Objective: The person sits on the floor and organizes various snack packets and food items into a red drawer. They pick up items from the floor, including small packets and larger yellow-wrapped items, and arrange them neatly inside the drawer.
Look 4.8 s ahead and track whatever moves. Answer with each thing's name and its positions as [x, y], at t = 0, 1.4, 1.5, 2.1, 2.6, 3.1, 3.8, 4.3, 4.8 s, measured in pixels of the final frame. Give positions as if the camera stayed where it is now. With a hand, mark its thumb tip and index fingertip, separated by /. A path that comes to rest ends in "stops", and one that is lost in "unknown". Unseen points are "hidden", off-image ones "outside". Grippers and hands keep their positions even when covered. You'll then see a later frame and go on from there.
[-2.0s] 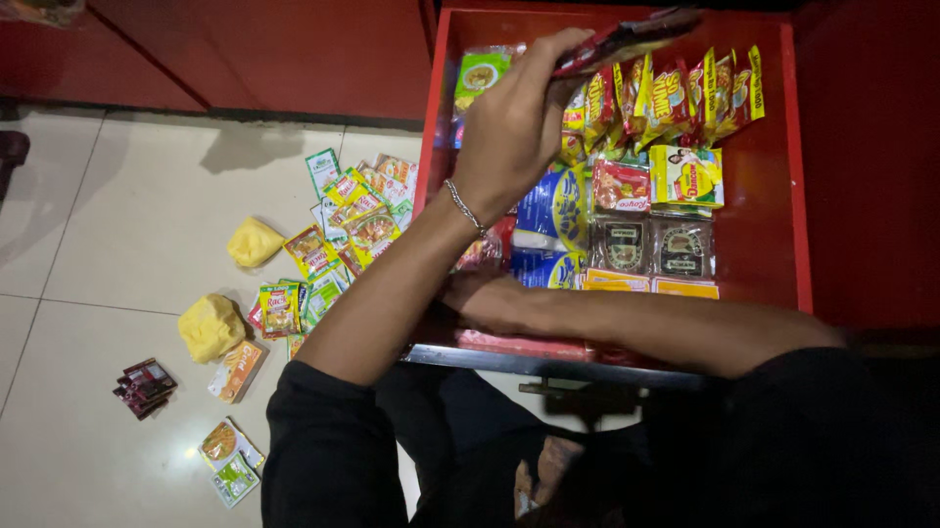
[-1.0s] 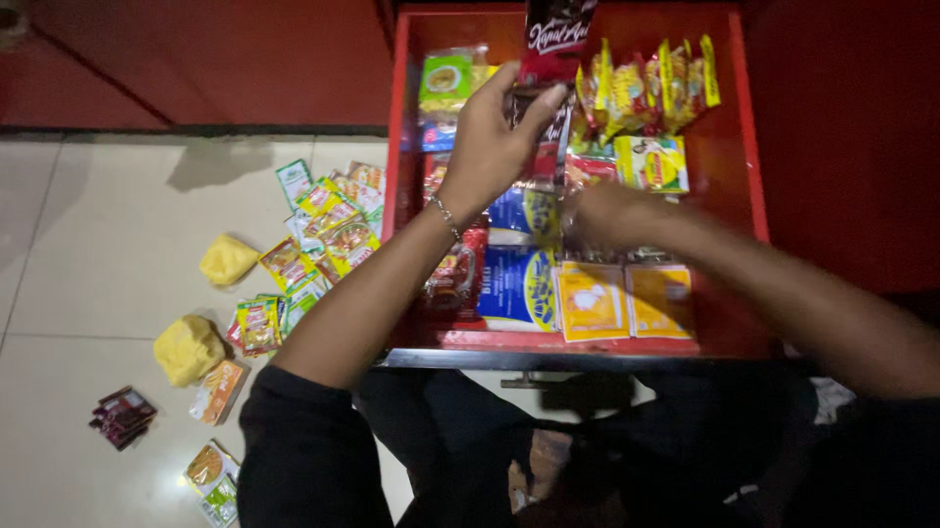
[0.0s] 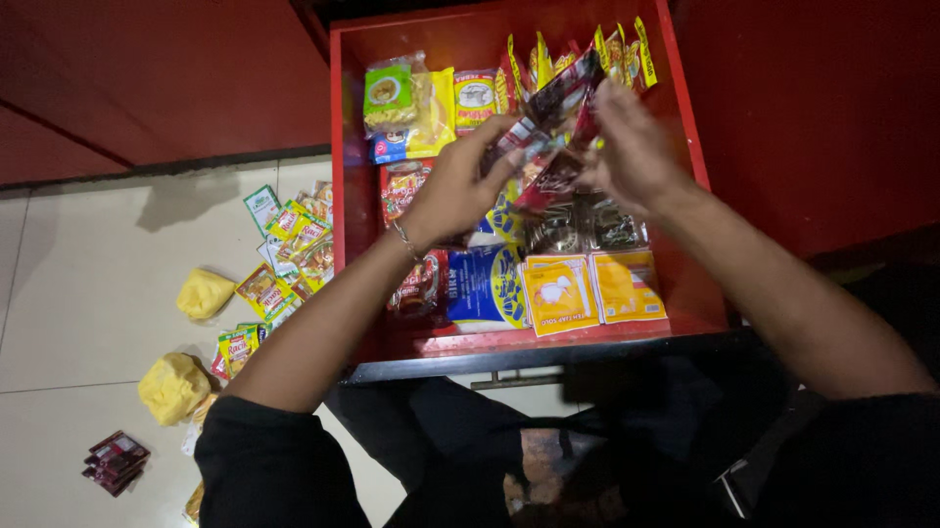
strip of dark red Kapal Api coffee sachets: [555, 129] [539, 181] [545, 201] [538, 214] [543, 208] [556, 182] [582, 222] [599, 229] [590, 225]
bundle of yellow Dancow sachets: [588, 153] [588, 153] [588, 153] [588, 153] [588, 153] [588, 153] [599, 151] [603, 160] [630, 81]
left hand: [522, 163]/[525, 132] [497, 161]/[522, 122] [496, 196]/[517, 166] [525, 230]/[552, 189] [554, 205]/[533, 126] [569, 223]/[553, 125] [560, 159]/[563, 129] [589, 173]/[585, 140] [627, 96]/[612, 64]
right hand: [604, 83]/[577, 90] [545, 177]/[522, 171] [553, 187]/[525, 195] [545, 159]/[520, 171] [552, 170]/[526, 175] [564, 149]/[534, 141] [584, 235]/[579, 220] [609, 244]/[606, 229] [603, 234]/[589, 216]

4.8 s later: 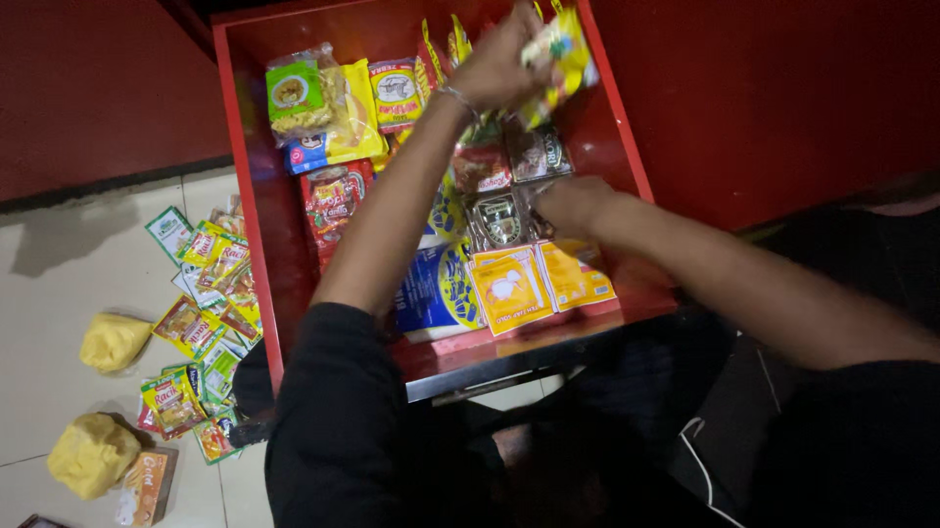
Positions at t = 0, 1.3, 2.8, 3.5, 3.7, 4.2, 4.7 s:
strip of dark red Kapal Api coffee sachets: [539, 213] [543, 224] [547, 177] [546, 208] [546, 208] [549, 168] [571, 142]
bundle of yellow Dancow sachets: [558, 65] [555, 168] [602, 306] stops
bundle of red Royco sachets: [482, 166] [482, 166] [482, 166] [482, 166] [489, 172] [494, 175] [509, 183]
left hand: [559, 79]/[540, 46] [539, 202]/[551, 180] [575, 315]/[572, 290] [470, 193]/[465, 166] [481, 169]/[475, 134] [488, 189]/[481, 146] [504, 188]/[501, 154]
right hand: [552, 221]/[537, 203] [559, 235]/[557, 210] [556, 204]/[562, 162] [571, 243]/[567, 211] [569, 240]/[570, 209] [555, 200]/[564, 163] [567, 167]/[578, 119]

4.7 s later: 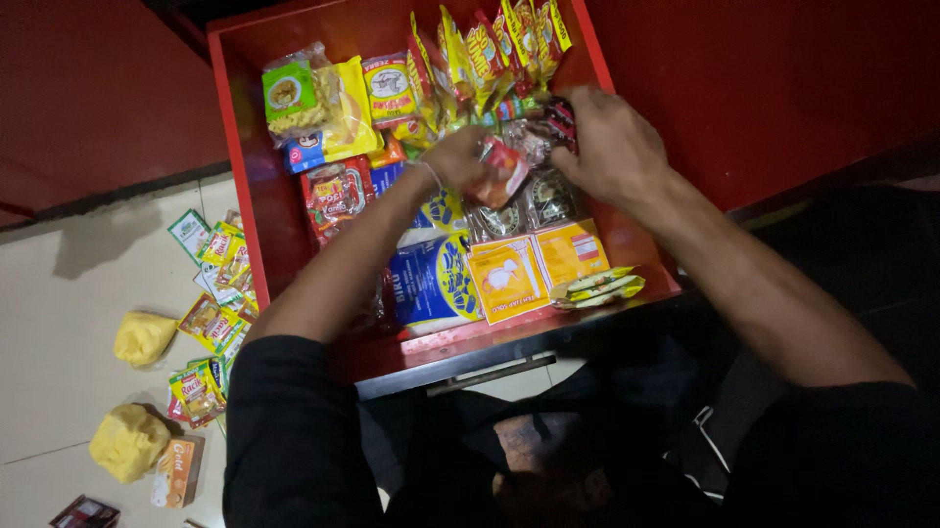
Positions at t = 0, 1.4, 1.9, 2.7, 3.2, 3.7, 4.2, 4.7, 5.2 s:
strip of dark red Kapal Api coffee sachets: [562, 126] [553, 137] [552, 140] [550, 116] [541, 110] [453, 91] [415, 150] [390, 52] [394, 47]
bundle of red Royco sachets: [501, 170] [498, 188] [489, 156] hidden hidden [478, 153] stops
left hand: [501, 177]/[498, 143] [480, 207]/[478, 173] [480, 166]/[474, 132] [538, 162]/[536, 96] [542, 157]/[547, 95] [458, 139]/[457, 98] [410, 172]/[397, 136] [411, 76]/[370, 45] [411, 81]/[377, 26]
right hand: [559, 152]/[568, 103] [559, 164]/[574, 122] [559, 167]/[569, 121] [552, 137]/[576, 88] [543, 146]/[565, 97] [537, 161]/[542, 123] [552, 181]/[556, 163] stops

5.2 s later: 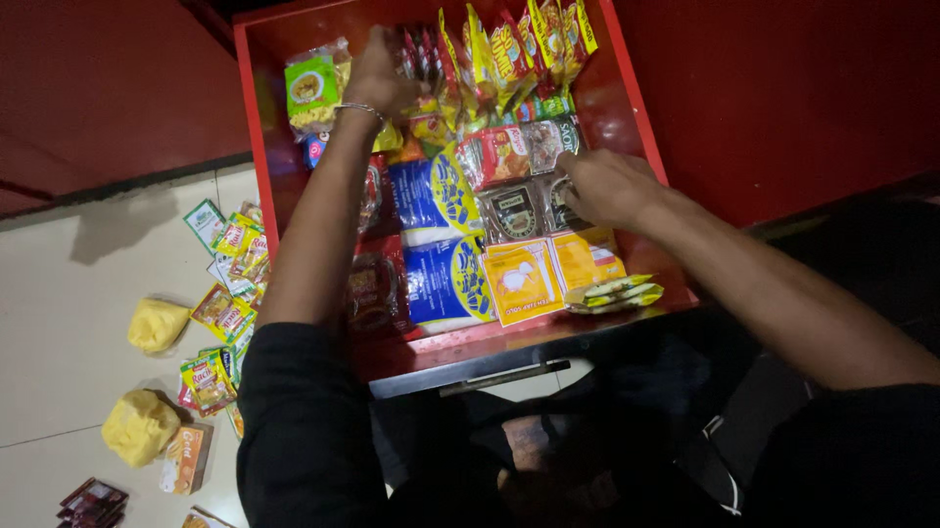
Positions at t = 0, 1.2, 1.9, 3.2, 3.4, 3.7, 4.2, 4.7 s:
strip of dark red Kapal Api coffee sachets: [417, 56] [514, 138] [526, 221] [441, 286] stops
bundle of yellow Dancow sachets: [615, 295] [615, 295] [621, 297] [507, 106] [523, 96] [550, 94] [537, 96] [523, 136]
bundle of red Royco sachets: [495, 155] [495, 155] [495, 155] [495, 155] [495, 155] [495, 155] [502, 171] [501, 263]
left hand: [431, 89]/[400, 35] [486, 153]/[503, 91] [512, 227]/[516, 187] [482, 81]/[513, 92] [489, 82]/[521, 101] [502, 136]/[470, 114] [482, 188]/[482, 133] [498, 244]/[499, 224]
right hand: [566, 195]/[567, 176] [566, 159]/[598, 66] [599, 291]/[571, 263] [522, 148]/[522, 69] [532, 129]/[536, 68] [557, 114]/[567, 65] [559, 122]/[556, 70] [555, 136]/[562, 86]

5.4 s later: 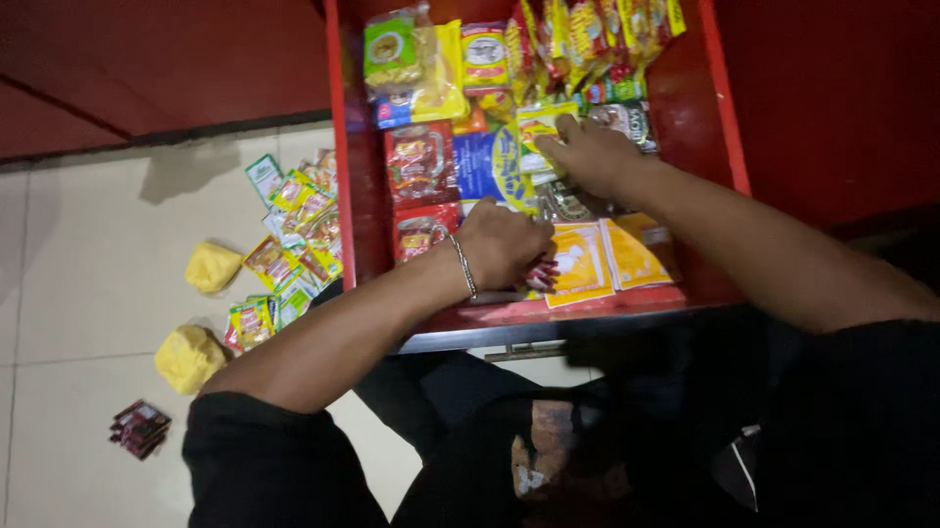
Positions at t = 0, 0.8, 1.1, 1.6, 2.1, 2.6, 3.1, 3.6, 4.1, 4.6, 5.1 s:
bundle of yellow Dancow sachets: [546, 135] [559, 129] [558, 128] [569, 137] [569, 137] [574, 130] [573, 128] [578, 125] [578, 125] [555, 123] [555, 123]
bundle of red Royco sachets: [550, 192] [509, 172] [510, 164] [545, 88] [594, 113] [616, 107] [611, 111] [609, 118] [611, 118] [610, 111] [610, 107]
left hand: [539, 264]/[538, 245] [495, 188]/[485, 151] [508, 185]/[484, 142] [536, 89]/[529, 84] [541, 141]/[523, 106] [555, 173]/[568, 119] [557, 175]/[570, 122] [559, 168]/[573, 117] [570, 172]/[573, 122] [591, 177]/[603, 168] [607, 177]/[598, 151]
right hand: [560, 164]/[541, 144] [572, 157]/[569, 146] [584, 153]/[589, 143] [548, 114]/[545, 93] [604, 120]/[616, 83] [625, 153]/[621, 99] [623, 171]/[612, 94] [619, 160]/[611, 104] [622, 152]/[610, 88] [638, 119]/[626, 88] [636, 142]/[624, 127]

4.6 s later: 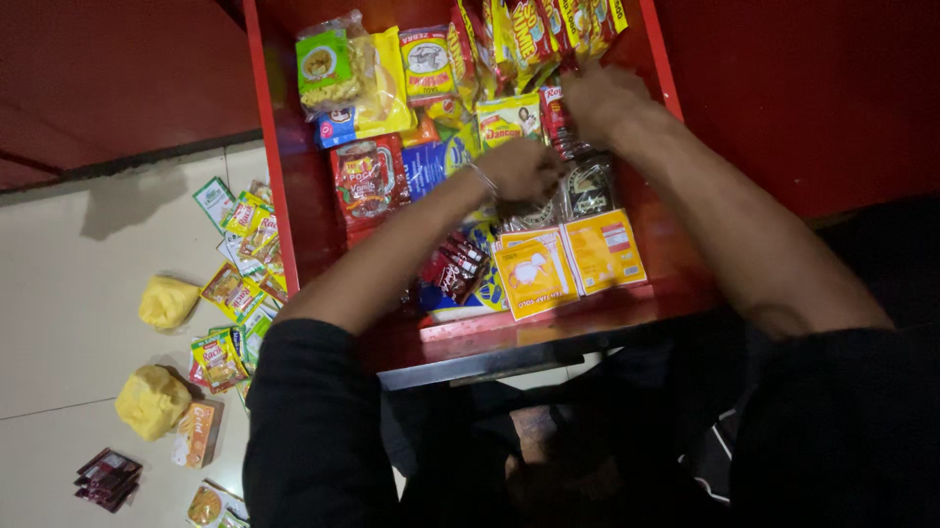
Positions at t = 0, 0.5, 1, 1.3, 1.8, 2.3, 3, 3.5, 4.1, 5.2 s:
strip of dark red Kapal Api coffee sachets: [455, 265] [455, 265] [455, 265] [455, 265] [455, 265] [455, 265] [446, 168] [461, 155] [460, 203] hidden
left hand: [548, 180]/[560, 169] [565, 179]/[554, 152] [559, 184]/[561, 178] [562, 191]/[557, 162] [510, 144]/[496, 134] [481, 170]/[479, 153] [483, 199]/[470, 150] [468, 190]/[429, 108] [460, 229]/[448, 164] [169, 458]/[115, 444]
right hand: [589, 118]/[575, 87] [590, 142]/[577, 126] [563, 157]/[555, 81] [575, 149]/[565, 98] [572, 143]/[556, 91] [567, 170]/[544, 78] [483, 98]/[493, 86] [462, 160]/[480, 122] [486, 215]/[488, 183] [182, 445]/[119, 429]

